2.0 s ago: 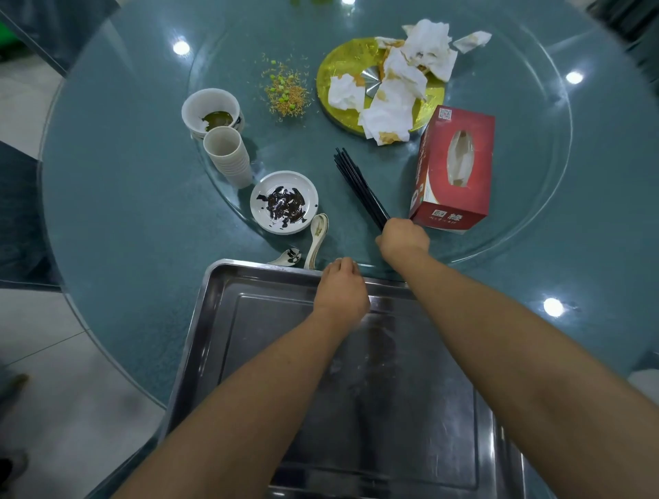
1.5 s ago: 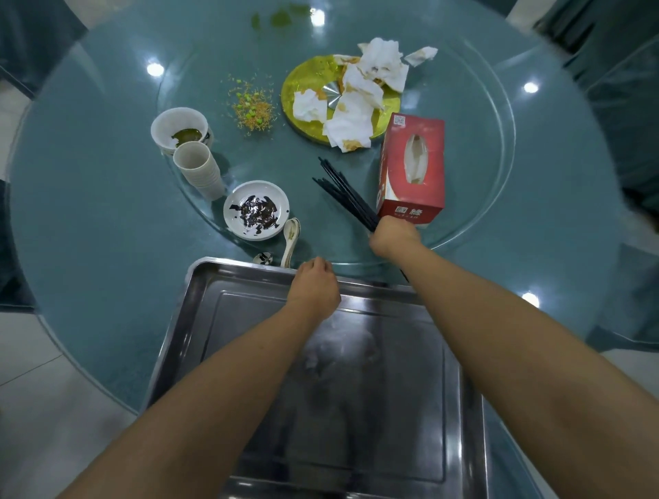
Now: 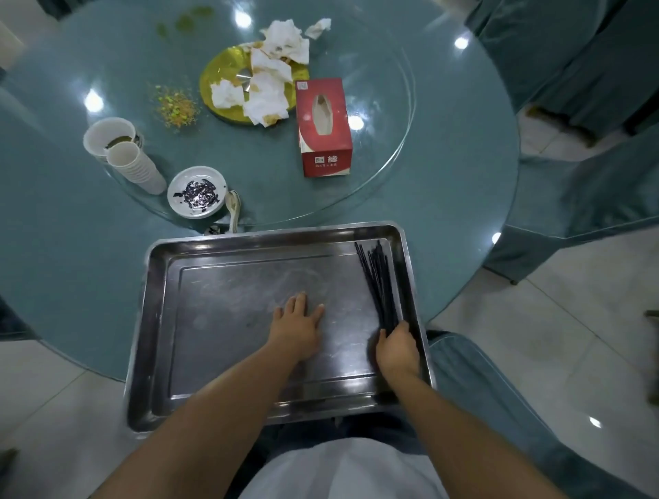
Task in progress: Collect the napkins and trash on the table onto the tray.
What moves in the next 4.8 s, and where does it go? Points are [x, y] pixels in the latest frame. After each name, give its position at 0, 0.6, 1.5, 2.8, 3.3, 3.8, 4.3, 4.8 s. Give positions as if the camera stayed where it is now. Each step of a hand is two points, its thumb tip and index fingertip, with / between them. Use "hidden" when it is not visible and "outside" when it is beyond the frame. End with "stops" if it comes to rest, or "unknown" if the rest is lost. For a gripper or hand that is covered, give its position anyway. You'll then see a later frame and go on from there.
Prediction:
bundle of black chopsticks: [383, 298] [375, 292] [382, 299] [393, 299] [396, 293] [397, 285] [401, 283] [392, 285]
left hand: [317, 327]/[319, 302] [318, 326]/[320, 301] [326, 329]/[330, 302] [363, 348]/[362, 317] [404, 373]/[380, 321] [391, 346]/[380, 314] [386, 345]/[381, 309] [329, 298]/[328, 291]
right hand: [384, 331]/[394, 331] [342, 345]/[343, 308] [376, 379]/[361, 343] [404, 348]/[382, 316] [409, 356]/[392, 319] [403, 361]/[396, 322] [397, 350]/[393, 315] [373, 298]/[370, 293]

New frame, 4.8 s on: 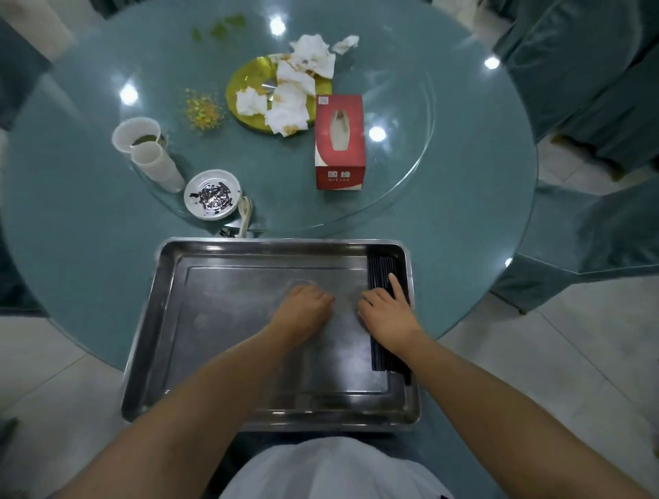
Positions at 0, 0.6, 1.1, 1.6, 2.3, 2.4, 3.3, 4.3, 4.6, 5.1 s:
bundle of black chopsticks: [388, 309] [389, 287] stops
white spoon with dark sauce: [226, 233] [226, 233] [226, 233] [220, 238] [211, 236] [208, 235] [322, 302] [334, 313] stops
stack of white spoons: [245, 214] [245, 214] [245, 214] [244, 214] [250, 206] [251, 205] [341, 303] [341, 329] stops
left hand: [327, 312]/[327, 305] [203, 251]/[209, 234] [196, 260]/[200, 252] [200, 245]/[201, 241] [183, 245]/[191, 239] [181, 246]/[187, 240] [315, 319]/[315, 323] [335, 327]/[335, 329] [333, 329]/[332, 331] [333, 332]/[334, 332]
right hand: [371, 317]/[368, 311] [278, 255]/[283, 235] [268, 245]/[278, 247] [234, 224]/[250, 231] [245, 219]/[252, 220] [246, 217]/[255, 219] [334, 317]/[338, 321] [342, 330]/[338, 328] [340, 338]/[339, 332] [343, 332]/[336, 331]

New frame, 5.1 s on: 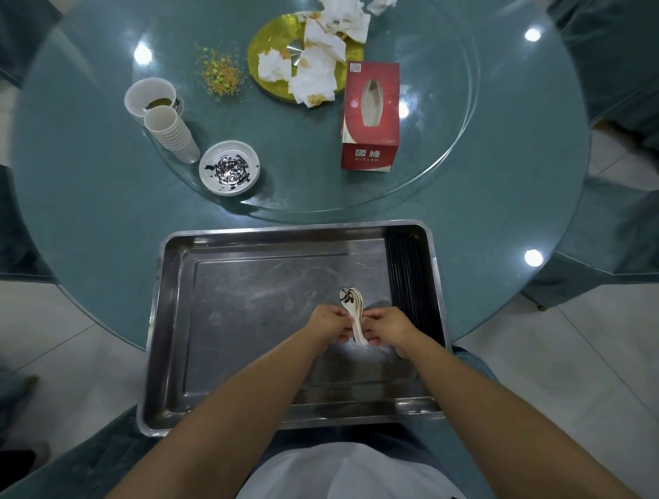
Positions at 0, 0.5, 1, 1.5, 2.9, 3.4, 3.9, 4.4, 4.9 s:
white spoon with dark sauce: [351, 305] [358, 295] [361, 262] [356, 263] [371, 251] stops
stack of white spoons: [357, 317] [364, 308] [369, 262] [370, 259] [374, 261] [372, 260] stops
left hand: [351, 323]/[352, 324] [355, 312]/[357, 314] [316, 293]/[316, 300] [348, 281]/[349, 288] [360, 267]/[370, 270] [367, 269]/[369, 267] [371, 268]/[370, 268] [352, 259]/[356, 263] [231, 196]/[239, 199]
right hand: [362, 324]/[354, 322] [357, 320]/[358, 320] [377, 276]/[370, 275] [369, 273]/[371, 273] [376, 270]/[376, 278] [376, 270]/[373, 272] [385, 270]/[378, 278] [381, 255]/[380, 262] [292, 190]/[295, 202]

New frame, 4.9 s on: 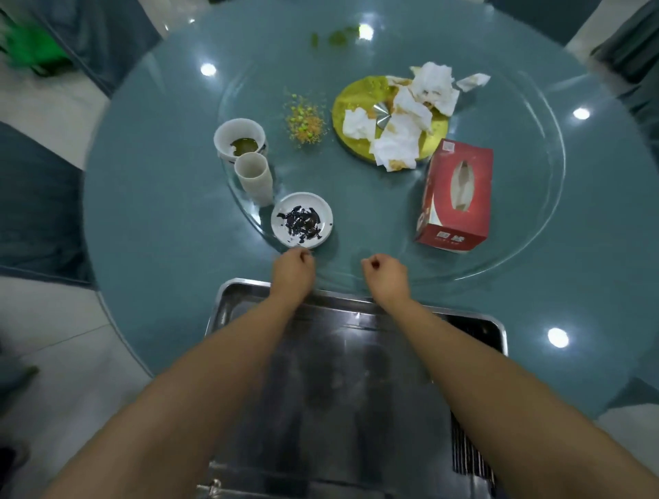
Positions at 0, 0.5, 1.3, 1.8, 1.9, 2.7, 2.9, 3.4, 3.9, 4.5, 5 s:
small white plates with dark sauce: [302, 220] [300, 219] [366, 324] [396, 359] [397, 360] [369, 355] stops
stack of white cups: [254, 178] [254, 178] [254, 178] [254, 178] [254, 178] [254, 178] [254, 178] [254, 178] [254, 178] [317, 218] [333, 306]
left hand: [304, 255]/[309, 259] [274, 227]/[277, 234] [334, 322]/[334, 322] [363, 373]/[367, 372] [362, 373]/[368, 367] [192, 313]/[182, 283] [205, 340]/[190, 285] stops
right hand: [367, 262]/[367, 274] [326, 236]/[326, 236] [391, 344]/[385, 355] [420, 381]/[414, 376] [420, 379]/[415, 372] [292, 273]/[295, 267] [275, 255]/[281, 238] [285, 257]/[297, 245] [284, 244]/[309, 227] [297, 232]/[321, 216] [311, 321]/[335, 308]

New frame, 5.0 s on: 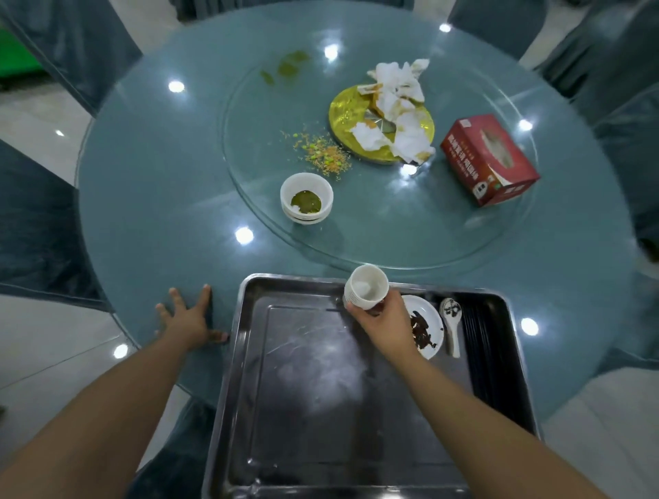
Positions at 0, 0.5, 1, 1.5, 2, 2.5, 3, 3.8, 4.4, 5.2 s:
stack of white cups: [366, 288] [366, 301] stops
white bowls with green sauce: [307, 199] [307, 199] [307, 199] [342, 207] [337, 210] [287, 296] [313, 321] [321, 314] [323, 308] [323, 308]
left hand: [230, 338]/[208, 286] [228, 340]/[208, 288] [228, 339]/[208, 288] [227, 339]/[207, 286] [228, 340]/[209, 288] [244, 287]/[257, 302] [287, 311]/[296, 315] [293, 313]/[299, 307] [322, 264]/[324, 258] [418, 259]/[414, 252]
right hand: [346, 305]/[364, 292] [371, 327]/[380, 292] [394, 253]/[395, 238] [362, 231]/[359, 234] [353, 229]/[354, 232] [310, 305]/[309, 310] [333, 329]/[332, 331] [341, 341]/[331, 335] [424, 326]/[421, 328] [462, 256]/[456, 262]

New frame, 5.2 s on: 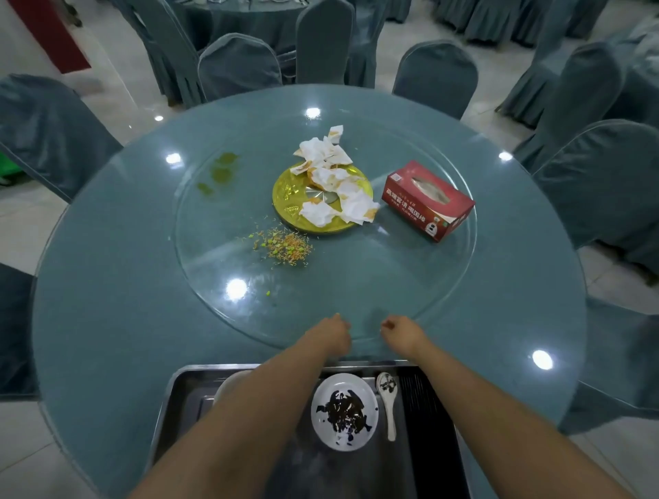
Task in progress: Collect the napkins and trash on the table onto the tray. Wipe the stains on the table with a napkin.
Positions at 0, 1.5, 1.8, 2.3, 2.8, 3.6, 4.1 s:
crumpled stained white napkins: [356, 205] [351, 200] [351, 200] [339, 205] [331, 214] [372, 196] [394, 213]
left hand: [344, 337]/[345, 327] [306, 328]/[305, 290] [296, 328]/[298, 291] [295, 329]/[299, 291] [272, 323]/[281, 286] [297, 268]/[304, 260] [370, 313]/[372, 308]
right hand: [385, 330]/[383, 336] [317, 215]/[337, 200] [311, 215]/[334, 195] [336, 216]/[338, 212] [345, 210]/[347, 206] [391, 205]/[388, 197] [408, 225]/[409, 217]

